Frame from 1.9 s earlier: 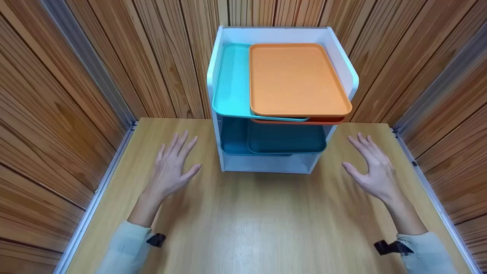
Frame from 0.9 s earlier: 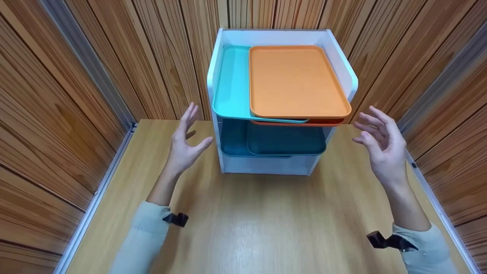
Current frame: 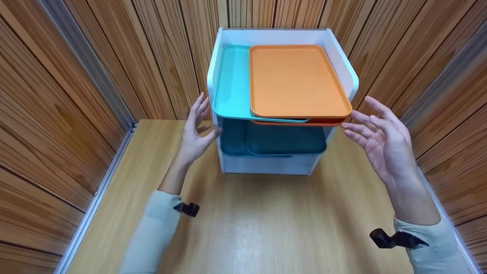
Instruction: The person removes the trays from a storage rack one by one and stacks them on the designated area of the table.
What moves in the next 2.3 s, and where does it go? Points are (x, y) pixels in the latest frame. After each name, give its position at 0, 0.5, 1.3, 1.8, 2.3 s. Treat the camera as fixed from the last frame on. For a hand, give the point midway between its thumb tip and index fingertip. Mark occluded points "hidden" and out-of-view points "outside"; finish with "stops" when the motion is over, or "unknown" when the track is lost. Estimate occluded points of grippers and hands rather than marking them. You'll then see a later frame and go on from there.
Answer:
right hand: (372, 106) (378, 104) (362, 93) (348, 89) (343, 92)

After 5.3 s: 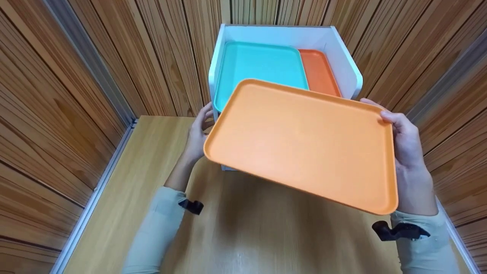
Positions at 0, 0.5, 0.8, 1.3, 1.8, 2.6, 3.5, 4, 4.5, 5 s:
light orange tray: hidden hidden hidden (298, 179) (296, 184) (294, 189) (291, 207) (285, 209) (281, 209) (275, 209)

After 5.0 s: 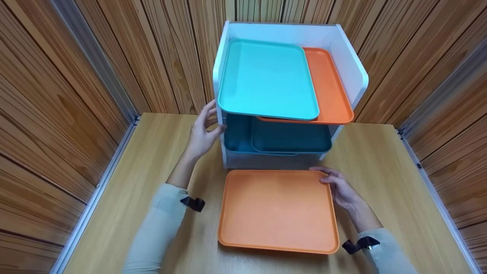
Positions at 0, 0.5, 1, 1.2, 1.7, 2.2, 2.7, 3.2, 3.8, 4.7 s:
right hand: (318, 175) (314, 178) (311, 180) (310, 179) (310, 179) (313, 182) (315, 182) (325, 172) (323, 167) (322, 145)

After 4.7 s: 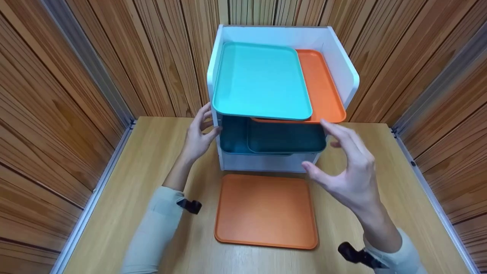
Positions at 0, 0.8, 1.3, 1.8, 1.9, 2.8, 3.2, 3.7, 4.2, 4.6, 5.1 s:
turquoise tray: (261, 79) (261, 79) (260, 79) (261, 79) (260, 79) (276, 80) (283, 84) (286, 88) (289, 93) (292, 97) (295, 104)
right hand: (316, 144) (296, 118) (295, 121) (296, 119) (297, 119) (319, 108) (331, 97) (348, 101) (354, 106) (361, 111) (366, 117)

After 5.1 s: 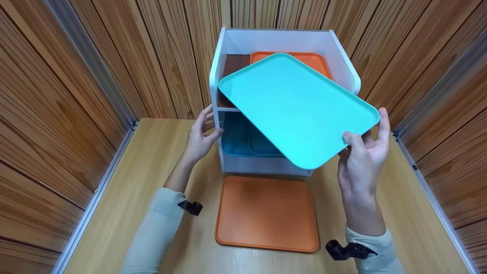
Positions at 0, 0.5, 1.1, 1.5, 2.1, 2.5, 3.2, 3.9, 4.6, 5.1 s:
turquoise tray: (296, 107) (298, 115) (298, 124) (303, 129) (307, 146) (309, 156) (306, 175) (297, 196) (292, 199) (293, 196)
right hand: (368, 120) (374, 123) (374, 121) (374, 121) (374, 129) (374, 135) (368, 146) (355, 159) (346, 165) (346, 167)

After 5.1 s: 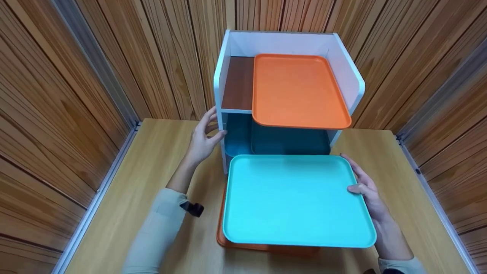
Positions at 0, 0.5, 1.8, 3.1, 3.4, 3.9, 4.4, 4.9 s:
turquoise tray: (295, 199) (290, 211) (279, 211) (273, 214) (272, 214) stops
right hand: (349, 170) (340, 180) (328, 190) (322, 192) (320, 194) (319, 196) (318, 197) (321, 192)

